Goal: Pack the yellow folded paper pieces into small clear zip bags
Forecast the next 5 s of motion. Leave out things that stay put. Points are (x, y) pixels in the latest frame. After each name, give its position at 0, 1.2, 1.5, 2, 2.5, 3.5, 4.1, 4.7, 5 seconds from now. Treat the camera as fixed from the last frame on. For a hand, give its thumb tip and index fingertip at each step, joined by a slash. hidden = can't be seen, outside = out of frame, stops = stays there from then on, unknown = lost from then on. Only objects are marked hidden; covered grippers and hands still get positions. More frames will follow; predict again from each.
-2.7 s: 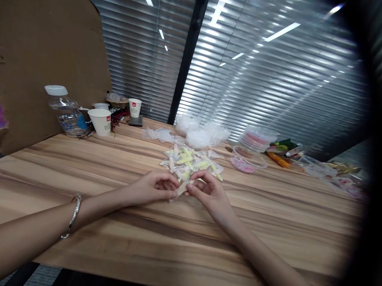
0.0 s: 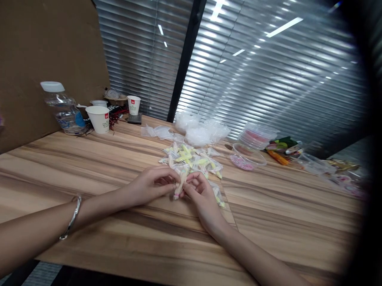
beige folded paper piece with pink band: (180, 185) (174, 190) (173, 190) (174, 192) (175, 192) (178, 178) (178, 178) (178, 189) (174, 192)
left hand: (177, 188)/(182, 183) (177, 183)/(172, 178) (177, 185)/(172, 179) (176, 187)/(173, 182) (176, 189)/(183, 181) (173, 175)/(175, 167) (176, 184)/(178, 170) (178, 193)/(180, 182) (176, 186)/(181, 181)
right hand: (184, 182)/(190, 181) (181, 196)/(174, 191) (178, 200)/(171, 193) (179, 203)/(175, 202) (183, 201)/(177, 202) (179, 190)/(182, 183) (181, 189)/(183, 185) (181, 188)/(184, 176) (182, 188)/(183, 177)

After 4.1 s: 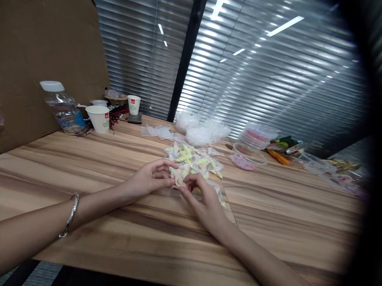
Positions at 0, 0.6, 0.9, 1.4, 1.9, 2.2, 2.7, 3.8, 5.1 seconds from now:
beige folded paper piece with pink band: (178, 178) (178, 189) (174, 192) (173, 191) (177, 186) (174, 196) (176, 196) (176, 204) (172, 201)
left hand: (176, 184)/(178, 169) (179, 193)/(181, 182) (176, 186)/(181, 181) (177, 188)/(183, 186) (176, 187)/(177, 186) (180, 185)/(178, 182) (180, 185)/(180, 183) (182, 189)/(179, 186) (182, 186)/(174, 183)
right hand: (182, 189)/(183, 185) (181, 188)/(185, 175) (182, 188)/(183, 176) (182, 188)/(184, 182) (181, 189)/(184, 183) (185, 189)/(183, 186) (187, 188)/(184, 184) (186, 191)/(184, 190) (187, 195)/(182, 191)

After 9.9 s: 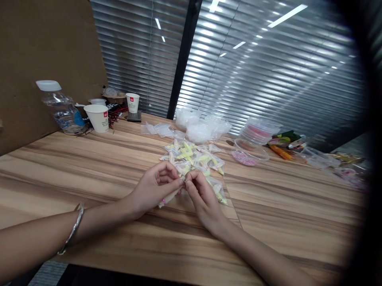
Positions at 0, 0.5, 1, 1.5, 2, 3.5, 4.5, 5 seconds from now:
beige folded paper piece with pink band: (171, 195) (172, 195) (172, 197) (185, 193) (186, 198) (174, 192) (151, 149) (138, 146)
left hand: (185, 181)/(176, 179) (183, 181)/(176, 179) (182, 181)/(178, 179) (183, 185)/(186, 176) (184, 184)/(185, 177) (182, 183)/(180, 175) (155, 151)/(154, 159) (141, 147)/(143, 156)
right hand: (188, 181)/(186, 185) (186, 184)/(184, 186) (186, 185)/(185, 187) (194, 180)/(193, 181) (192, 182)/(190, 183) (183, 182)/(185, 179) (177, 137)/(176, 132) (146, 135)/(141, 131)

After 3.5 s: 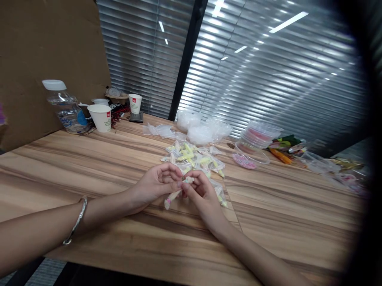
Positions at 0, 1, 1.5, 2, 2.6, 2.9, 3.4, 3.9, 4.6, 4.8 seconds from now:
beige folded paper piece with pink band: (175, 193) (153, 150) (140, 146) (140, 144) (156, 150) (161, 151) (159, 149) (159, 149) (161, 150) (166, 153)
small clear zip bag: hidden hidden (150, 130) (158, 141) (167, 156) (172, 158) (169, 156) (171, 155) (171, 155) (174, 164)
left hand: (184, 184)/(181, 177) (157, 152)/(155, 159) (143, 147)/(145, 156) (141, 145)/(143, 149) (157, 151)/(158, 152) (164, 153)/(165, 155) (161, 149)/(161, 150) (160, 150)/(162, 151) (163, 153)/(164, 152) (168, 157)/(169, 155)
right hand: (185, 184)/(186, 181) (179, 138)/(178, 133) (147, 135)/(142, 132) (163, 137)/(166, 131) (170, 158)/(176, 161) (182, 156)/(181, 161) (174, 162)/(181, 157) (184, 156)/(187, 152) (177, 162)/(187, 140) (165, 178)/(173, 144)

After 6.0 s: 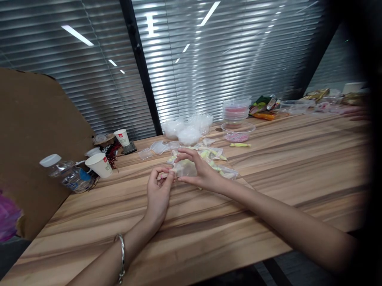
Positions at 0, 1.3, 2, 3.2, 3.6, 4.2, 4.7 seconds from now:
beige folded paper piece with pink band: (174, 171) (176, 169) (180, 172) (190, 177) (194, 182) (192, 189) (192, 191)
small clear zip bag: (185, 169) (186, 171) (189, 173) (190, 180) (193, 185) (192, 191) (194, 194)
yellow folded paper piece: (240, 145) (240, 145) (240, 145) hidden hidden (188, 156) (187, 161)
left hand: (173, 172)/(169, 172) (172, 173)/(175, 166) (181, 177)/(180, 174) (177, 175)/(177, 176) (181, 177)/(177, 173) (181, 179)/(178, 177) (181, 178)/(176, 179)
right hand: (180, 180)/(179, 150) (179, 180)/(177, 154) (181, 179)/(175, 159) unknown

